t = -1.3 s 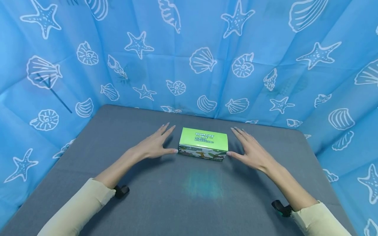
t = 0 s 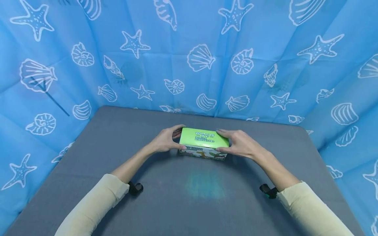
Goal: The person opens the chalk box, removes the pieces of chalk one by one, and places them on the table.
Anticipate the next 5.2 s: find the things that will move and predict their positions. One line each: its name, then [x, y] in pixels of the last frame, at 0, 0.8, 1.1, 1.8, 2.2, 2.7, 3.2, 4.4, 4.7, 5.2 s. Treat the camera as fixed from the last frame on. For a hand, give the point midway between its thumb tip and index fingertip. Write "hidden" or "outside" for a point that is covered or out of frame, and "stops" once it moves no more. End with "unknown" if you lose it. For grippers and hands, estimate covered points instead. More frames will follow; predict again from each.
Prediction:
right hand: [220, 141] [221, 137] [221, 136] [225, 131] [232, 131] [235, 127] [230, 130] [227, 137] [226, 140] [229, 137]

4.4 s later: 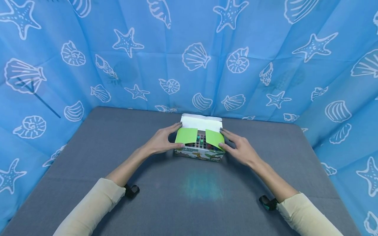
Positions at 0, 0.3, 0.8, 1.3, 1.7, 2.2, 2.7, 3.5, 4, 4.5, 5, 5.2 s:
left hand: [187, 134] [187, 134] [186, 133] [181, 126] [178, 126] [174, 129] [173, 136] [181, 136] [184, 136] stops
right hand: [223, 137] [222, 140] [225, 136] [231, 132] [235, 131] [239, 136] [240, 143] [236, 141] [229, 137] [223, 137] stops

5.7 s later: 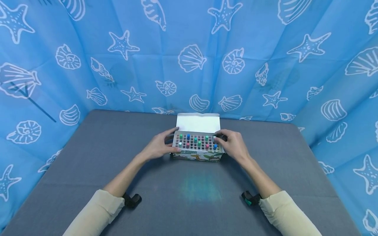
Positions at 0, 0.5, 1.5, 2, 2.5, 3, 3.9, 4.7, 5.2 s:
white chalk stick: [214, 138] [215, 138] [213, 138] [206, 146] [198, 157] [192, 167] [187, 180] [188, 184] [188, 184]
right hand: [218, 137] [219, 133] [218, 129] [212, 135] [203, 146] [196, 155] [190, 170] [191, 173] [194, 170]

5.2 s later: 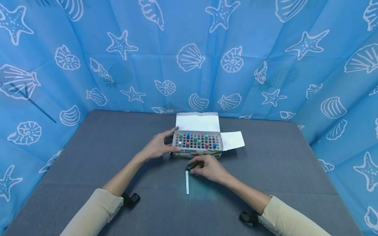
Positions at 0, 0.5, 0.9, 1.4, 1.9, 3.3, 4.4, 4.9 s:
right hand: [193, 169] [197, 160] [205, 151] [215, 142] [221, 141] [217, 144] [218, 133] [215, 140]

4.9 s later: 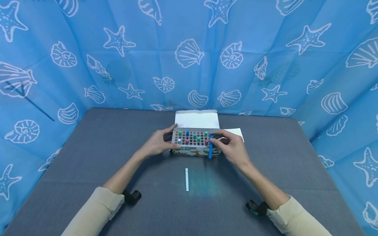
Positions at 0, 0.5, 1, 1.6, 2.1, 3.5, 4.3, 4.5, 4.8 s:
blue chalk stick: [211, 147] [206, 157] [199, 167] [194, 176] [193, 178] [190, 179] stops
right hand: [214, 137] [208, 148] [203, 158] [196, 167] [196, 168] [203, 153] [211, 134] [212, 131] [211, 130]

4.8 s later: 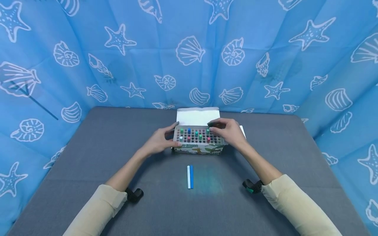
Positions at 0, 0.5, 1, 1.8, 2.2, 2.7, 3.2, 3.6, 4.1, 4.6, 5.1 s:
green chalk stick: [208, 131] [208, 132] [208, 130] [208, 127] [208, 125] [208, 133] [206, 143] [204, 151] [202, 160] [200, 167] [197, 173]
right hand: [212, 128] [211, 131] [212, 129] [211, 125] [213, 119] [213, 124] [211, 134] [209, 142] [207, 151] [203, 157] [200, 164]

